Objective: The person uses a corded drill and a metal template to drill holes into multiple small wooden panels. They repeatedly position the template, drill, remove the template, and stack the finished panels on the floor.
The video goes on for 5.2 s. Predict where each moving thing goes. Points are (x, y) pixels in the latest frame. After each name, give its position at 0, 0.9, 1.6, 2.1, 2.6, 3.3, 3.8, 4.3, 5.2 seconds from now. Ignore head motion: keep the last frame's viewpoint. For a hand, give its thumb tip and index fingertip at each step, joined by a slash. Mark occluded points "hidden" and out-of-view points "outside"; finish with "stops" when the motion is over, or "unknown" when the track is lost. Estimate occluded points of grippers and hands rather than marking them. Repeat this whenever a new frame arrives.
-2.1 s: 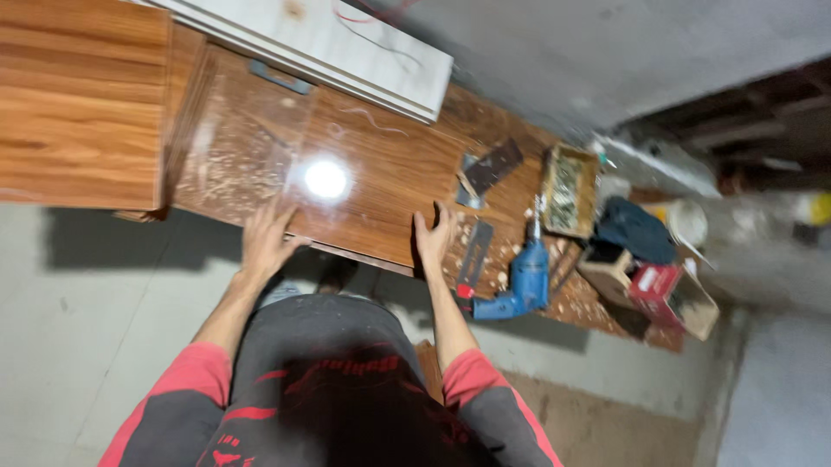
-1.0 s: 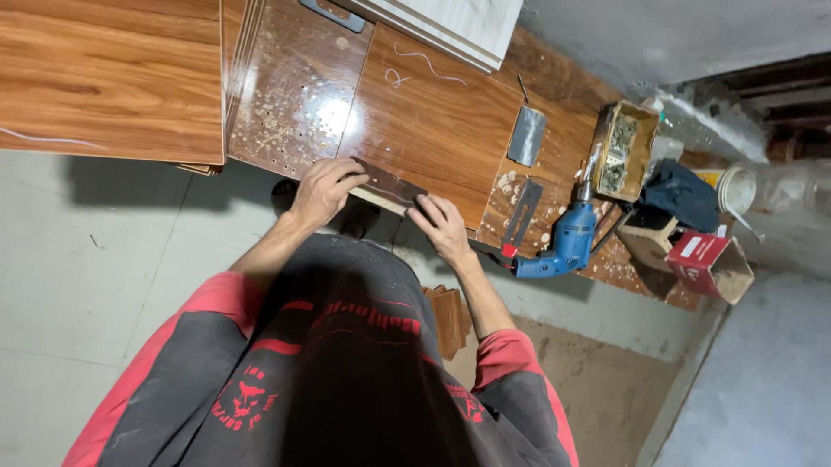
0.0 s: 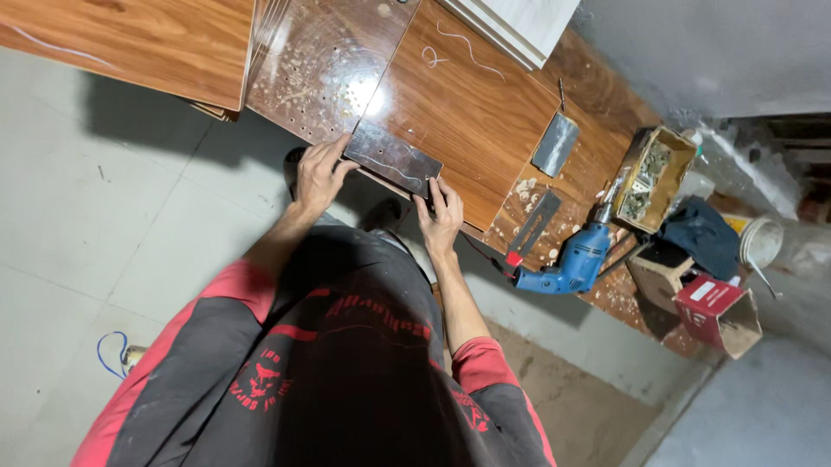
blue corded drill: (583, 258) (583, 258) (583, 258) (583, 258) (583, 258) (555, 270) (595, 318) (485, 234) (439, 199)
dark rectangular drilling template: (393, 158) (389, 155) (370, 170) (370, 167) (372, 163) (361, 169) (357, 172) (350, 167) (346, 161)
left hand: (354, 164)/(344, 135) (356, 168)/(335, 129) (325, 156)/(315, 129) (355, 202)/(365, 187) (374, 196)/(385, 185) (358, 198)/(370, 188) (368, 197)/(379, 190) (357, 201)/(370, 189) (361, 194)/(372, 183)
right hand: (416, 197)/(432, 178) (411, 196)/(439, 174) (387, 167)/(404, 132) (386, 166)/(404, 124) (428, 175)/(468, 157) (535, 281)/(540, 282) (562, 370)/(562, 314) (491, 293)/(488, 240) (453, 238)/(419, 169)

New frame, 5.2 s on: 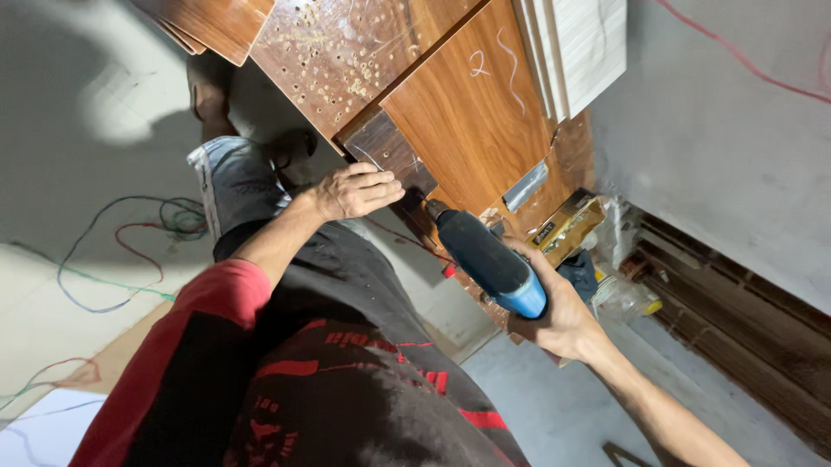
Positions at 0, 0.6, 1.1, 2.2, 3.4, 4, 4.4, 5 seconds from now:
blue corded drill: (491, 263) (503, 273) (475, 234) (499, 278) (465, 241) (472, 260) (468, 261) (466, 256)
dark rectangular drilling template: (388, 157) (391, 162) (390, 152) (419, 87) (446, 54) stops
left hand: (385, 194)/(403, 191) (384, 191)/(398, 188) (384, 198)/(400, 188) (402, 141)/(421, 117) (516, 274)/(518, 264) (362, 135)/(359, 108) (359, 138)/(357, 115) (355, 138)/(354, 116)
right hand: (513, 325)/(503, 245) (521, 331)/(522, 244) (499, 306)/(505, 213) (498, 342)/(520, 271) (478, 310)/(490, 271) (482, 310)/(484, 240) (473, 309)/(478, 240) (477, 305)/(477, 235)

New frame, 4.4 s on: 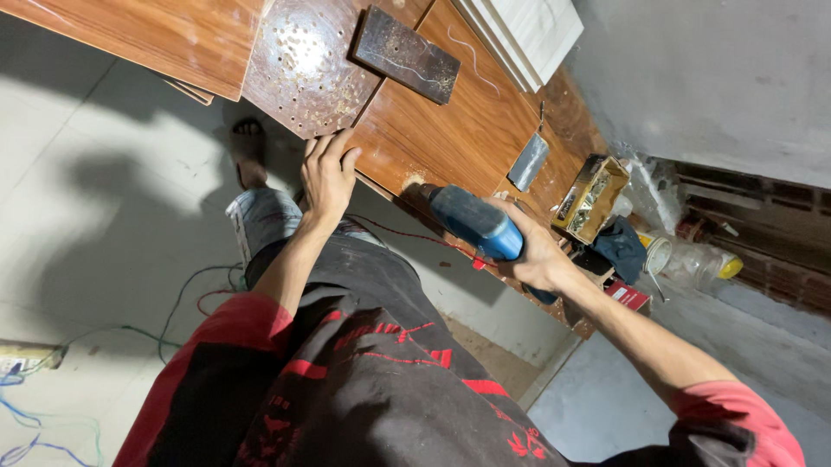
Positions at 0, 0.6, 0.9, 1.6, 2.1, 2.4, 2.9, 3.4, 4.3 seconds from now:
blue corded drill: (475, 223) (473, 220) (483, 225) (466, 195) (449, 181) (448, 180) (445, 179) (535, 218) (534, 256)
small brown wood-grain panel: (441, 110) (441, 110) (441, 110) (441, 110) (441, 110) (441, 110) (441, 110) (441, 110) (466, 101)
left hand: (355, 148)/(347, 129) (352, 149)/(345, 130) (352, 148)/(347, 134) (357, 148)/(352, 131) (362, 140)/(358, 126) (360, 140)/(357, 127) (358, 143)/(356, 131) (375, 137)/(372, 111) (392, 117)/(382, 73)
right hand: (497, 270)/(482, 202) (501, 266)/(480, 200) (510, 269)/(496, 201) (498, 249)/(482, 173) (482, 227)/(458, 155) (485, 223)/(454, 150) (483, 224)/(452, 158) (553, 287)/(565, 214) (511, 269)/(509, 268)

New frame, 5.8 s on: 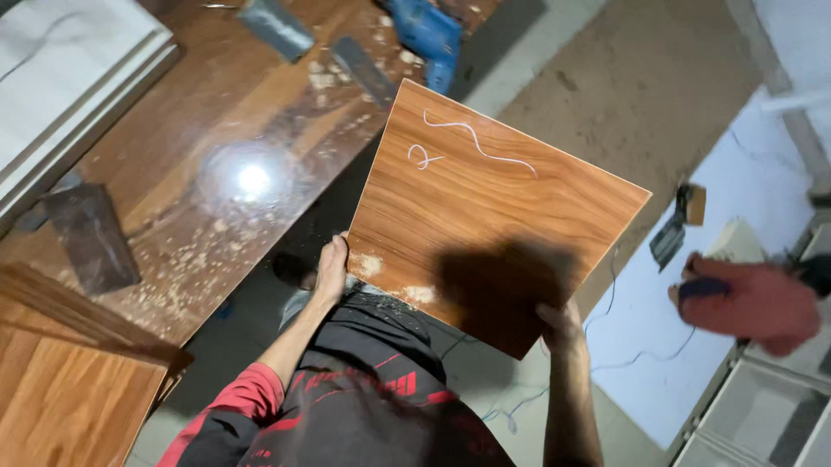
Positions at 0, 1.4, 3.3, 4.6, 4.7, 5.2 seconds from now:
dark rectangular drilling template: (91, 239) (91, 239) (91, 239) (84, 160) (91, 163) (215, 154)
small brown wood-grain panel: (487, 214) (492, 162) stops
small brown wood-grain panel: (68, 402) hidden outside (268, 74) (276, 81) (276, 81)
left hand: (339, 235)/(360, 232) (292, 325)/(276, 316) outside (142, 195)/(59, 188) (142, 201)/(56, 192) (237, 207)/(209, 155)
right hand: (531, 305)/(539, 272) (454, 266)/(450, 263) (145, 370)/(107, 324) (350, 154)/(343, 169) (349, 152)/(348, 167) (320, 167)/(303, 156)

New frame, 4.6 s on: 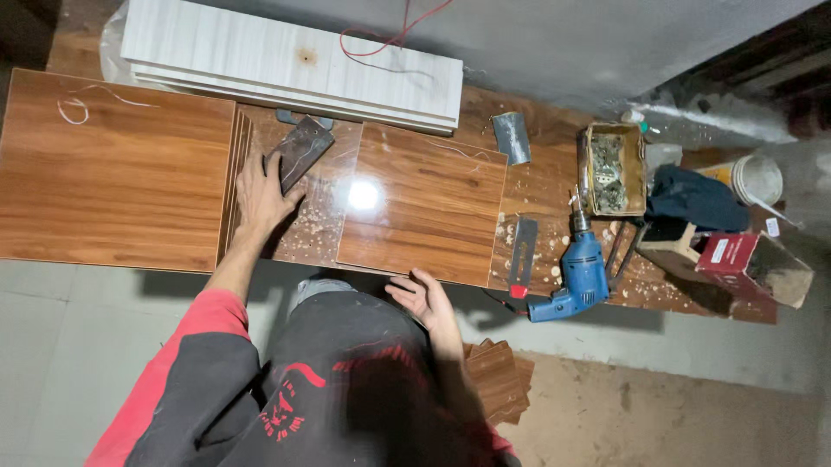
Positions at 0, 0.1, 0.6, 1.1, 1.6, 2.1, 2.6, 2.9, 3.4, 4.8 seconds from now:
blue corded drill: (583, 270) (583, 270) (583, 270) (583, 270) (583, 270) (583, 270) (583, 270) (583, 270) (583, 270) (584, 298)
dark rectangular drilling template: (297, 154) (296, 157) (356, 207) (442, 285) (454, 271) (450, 262) (451, 268) (451, 269) (457, 264) (458, 261)
left hand: (301, 191)/(277, 156) (296, 194)/(272, 155) (349, 243)/(361, 209) (403, 288)/(408, 256) (421, 291)/(423, 265) (417, 281)/(418, 260) (454, 294)/(458, 277) (451, 294)/(460, 279) (453, 289)/(462, 275) (464, 288)/(472, 274)
right hand: (417, 275)/(403, 279) (417, 273)/(407, 281) (402, 266)/(398, 252) (478, 298)/(487, 285) (475, 296)/(492, 278) (472, 285)/(484, 271) (472, 291)/(485, 273) (473, 293)/(485, 277) (542, 300)/(567, 296) (612, 348)/(598, 308)

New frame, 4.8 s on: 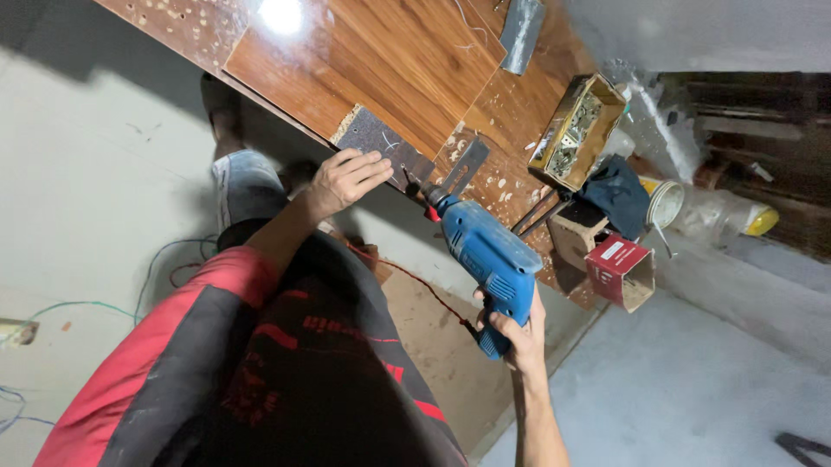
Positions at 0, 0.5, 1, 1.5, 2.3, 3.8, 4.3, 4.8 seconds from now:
blue corded drill: (490, 253) (462, 212) (468, 214) (470, 189) (437, 180) (502, 187) (496, 182) (493, 188)
dark rectangular drilling template: (383, 148) (372, 151) (373, 148) (376, 152) (377, 151) (397, 2) stops
left hand: (372, 181)/(389, 170) (372, 183)/(386, 176) (375, 183)/(387, 175) (376, 189)/(386, 182) (386, 197)/(398, 183) (532, 208)/(534, 188) (529, 191)/(521, 186) (526, 193)/(518, 189)
right hand: (495, 317)/(501, 272) (508, 274)/(495, 195) (517, 266)/(496, 190) (506, 259)/(499, 207) (490, 231)/(460, 152) (507, 267)/(520, 207) (514, 264)/(514, 211) (504, 257)/(507, 211)

